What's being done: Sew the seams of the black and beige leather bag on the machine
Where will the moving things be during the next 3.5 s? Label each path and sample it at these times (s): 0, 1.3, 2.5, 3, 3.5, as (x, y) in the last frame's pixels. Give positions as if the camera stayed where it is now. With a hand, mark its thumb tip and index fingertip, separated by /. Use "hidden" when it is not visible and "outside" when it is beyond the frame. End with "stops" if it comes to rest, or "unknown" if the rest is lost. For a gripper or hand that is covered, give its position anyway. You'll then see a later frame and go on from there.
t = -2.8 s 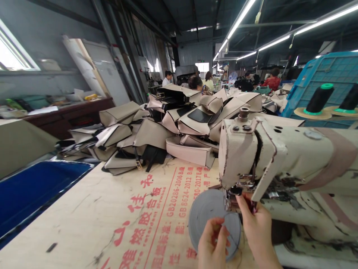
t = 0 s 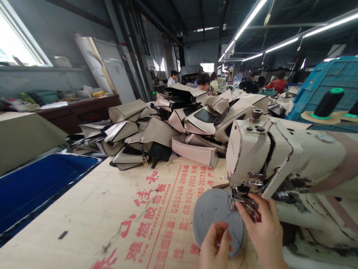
pink thread snips: (253, 211) (238, 208) hidden (255, 222) (241, 208)
left hand: (227, 231)/(227, 230) (226, 242)/(227, 241) (204, 193)/(207, 195) (222, 199)/(220, 208) (224, 195)/(222, 202)
right hand: (241, 208)/(252, 198) (235, 206)/(237, 201) unknown

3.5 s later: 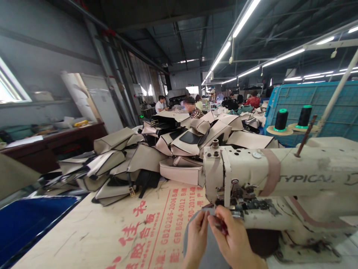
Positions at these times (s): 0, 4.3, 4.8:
pink thread snips: (220, 224) (286, 223) (286, 223)
left hand: (212, 216)/(212, 224) outside/(200, 262) (206, 262)/(214, 246)
right hand: (212, 225)/(211, 216) outside/(214, 253) (231, 262)/(218, 249)

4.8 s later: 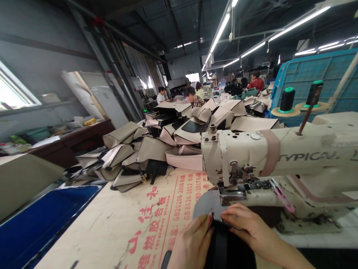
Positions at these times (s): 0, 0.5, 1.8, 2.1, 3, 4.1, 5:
black and beige leather bag: (221, 247) (222, 242) (224, 249) (227, 251) (231, 261) (228, 258) outside
right hand: (231, 232)/(219, 222) (237, 237)/(227, 225) (242, 251)/(231, 246) (243, 252)/(233, 249) (240, 248)/(235, 247) (236, 231)/(230, 231) (236, 226)/(232, 228)

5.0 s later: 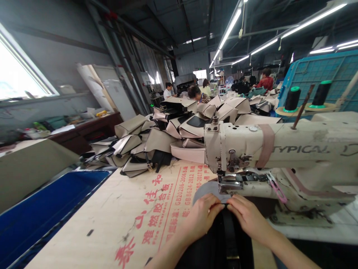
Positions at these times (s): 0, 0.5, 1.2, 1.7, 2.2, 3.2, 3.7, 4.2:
black and beige leather bag: (219, 241) (206, 246) (205, 239) (207, 240) (211, 237) (212, 236) (212, 236) (211, 239)
left hand: (221, 206)/(222, 211) (206, 223)/(227, 216) (204, 219)/(208, 223) (210, 216)/(216, 207) (212, 212)/(222, 206) (212, 215)/(213, 203) (211, 210)/(218, 209) (211, 212)/(215, 211)
right hand: (229, 208)/(226, 210) (226, 214)/(225, 219) (228, 210)/(225, 210) (224, 209)/(223, 213) stops

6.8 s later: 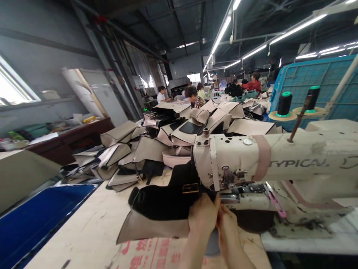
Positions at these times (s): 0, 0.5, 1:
left hand: (216, 196)/(208, 202) (207, 200)/(207, 203) unknown

